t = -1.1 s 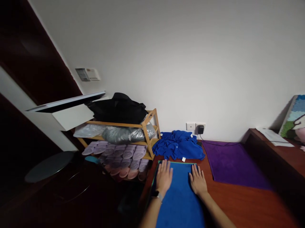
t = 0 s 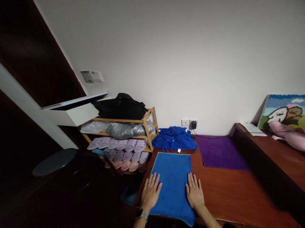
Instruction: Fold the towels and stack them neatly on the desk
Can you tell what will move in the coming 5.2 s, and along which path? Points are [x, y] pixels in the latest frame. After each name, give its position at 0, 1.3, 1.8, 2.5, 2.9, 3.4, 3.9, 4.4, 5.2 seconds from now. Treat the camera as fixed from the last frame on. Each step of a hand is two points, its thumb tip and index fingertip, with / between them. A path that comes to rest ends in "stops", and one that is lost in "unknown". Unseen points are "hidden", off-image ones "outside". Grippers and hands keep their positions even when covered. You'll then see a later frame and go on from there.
blue towel with green trim: [172, 185] [172, 189] [184, 200] outside [242, 175] [222, 141] [221, 150] [225, 162] [276, 178]
right hand: [186, 184]/[187, 174] [205, 185]/[198, 173] outside/[219, 216] outside/[297, 201] [278, 148]/[268, 145] [249, 151]/[245, 150] [248, 167]/[244, 165] [261, 185]/[255, 179] outside

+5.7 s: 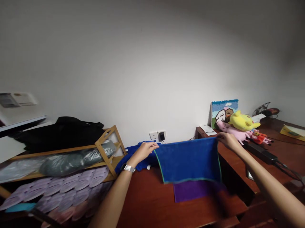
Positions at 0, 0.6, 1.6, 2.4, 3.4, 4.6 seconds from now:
blue towel with green trim: [189, 161] [191, 174] [188, 156] stops
royal blue towel: hidden hidden hidden [141, 164] outside outside
left hand: [159, 146]/[158, 149] [172, 196]/[173, 199] [135, 195]/[135, 188] [132, 199]/[135, 189] outside/[151, 197] outside
right hand: [216, 137]/[217, 139] [223, 185]/[220, 183] [185, 162]/[186, 156] [137, 167]/[139, 165] outside/[151, 216] outside

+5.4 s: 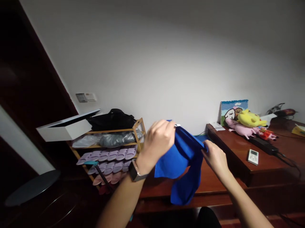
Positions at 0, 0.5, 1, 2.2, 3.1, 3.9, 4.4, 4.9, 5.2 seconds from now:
royal blue towel: [183, 160] [184, 172] [187, 191] [182, 175] [180, 177] stops
left hand: [173, 127]/[176, 129] [122, 161]/[124, 160] [137, 163]/[136, 165] [138, 196]/[141, 193] [150, 166]/[149, 162] [151, 168]/[150, 162] unknown
right hand: [205, 149]/[203, 147] [250, 179]/[242, 169] [236, 168]/[234, 169] [230, 189]/[224, 187] [205, 161]/[206, 157] [205, 161]/[208, 157] [189, 161]/[190, 156] [208, 162]/[210, 157] [203, 161]/[204, 156]

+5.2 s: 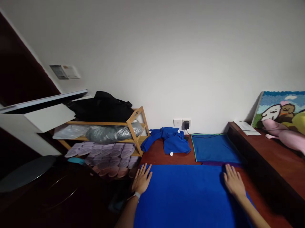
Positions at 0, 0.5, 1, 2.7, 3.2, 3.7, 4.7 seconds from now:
right hand: [221, 174]/[223, 165] [215, 176]/[214, 167] [219, 171]/[219, 163] [229, 182]/[231, 174] [179, 188]/[181, 176] [244, 198]/[241, 185] [236, 172]/[231, 168]

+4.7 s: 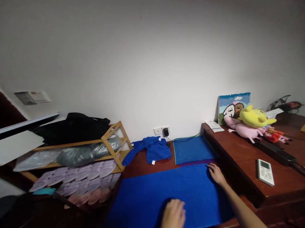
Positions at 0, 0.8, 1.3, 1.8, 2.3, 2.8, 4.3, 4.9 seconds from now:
royal blue towel: [169, 195] [169, 202] [148, 210] [139, 217] [129, 215] [122, 219] [174, 205] [159, 203]
left hand: [182, 209]/[185, 205] [224, 218]/[223, 215] outside outside outside outside outside outside
right hand: [210, 169]/[207, 166] [204, 158]/[206, 161] [144, 165]/[145, 165] [119, 191]/[122, 188] [120, 183]/[120, 183] [157, 170]/[156, 166] [158, 165]/[152, 165] [182, 220]/[181, 204]

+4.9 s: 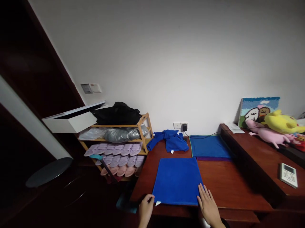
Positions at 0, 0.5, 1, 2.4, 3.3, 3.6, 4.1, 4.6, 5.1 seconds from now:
left hand: [152, 196]/[155, 198] [153, 200]/[154, 201] [156, 190]/[157, 188] [187, 164]/[186, 158] [169, 165]/[166, 160] [191, 165]/[191, 159] [167, 165]/[165, 159] [193, 174]/[192, 165] [168, 177]/[163, 169]
right hand: [198, 197]/[197, 186] [198, 190]/[197, 180] [191, 165]/[193, 159] [193, 168]/[194, 162] [191, 166]/[193, 160] [192, 167]/[192, 161] [192, 165]/[193, 159] [194, 177]/[194, 168] [194, 174]/[195, 167]

